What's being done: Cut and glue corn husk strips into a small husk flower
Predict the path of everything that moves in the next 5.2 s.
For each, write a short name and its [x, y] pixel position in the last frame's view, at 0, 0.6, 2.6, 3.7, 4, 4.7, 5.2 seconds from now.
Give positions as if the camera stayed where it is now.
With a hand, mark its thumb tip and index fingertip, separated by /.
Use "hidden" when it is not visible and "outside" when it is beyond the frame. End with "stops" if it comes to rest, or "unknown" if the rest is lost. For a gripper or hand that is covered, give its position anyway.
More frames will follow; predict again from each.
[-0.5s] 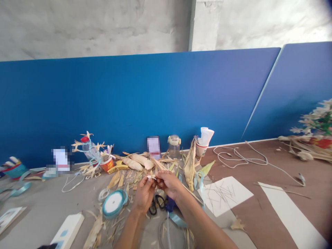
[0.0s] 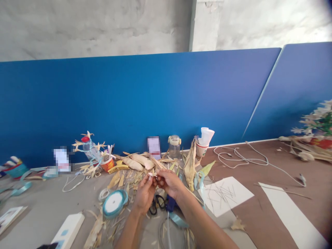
left hand: [153, 176]/[153, 175] [153, 176]/[153, 174] [155, 177]/[156, 178] [156, 178]/[156, 178] [155, 178]/[156, 178] [153, 176]/[152, 175] [149, 176]/[146, 174]

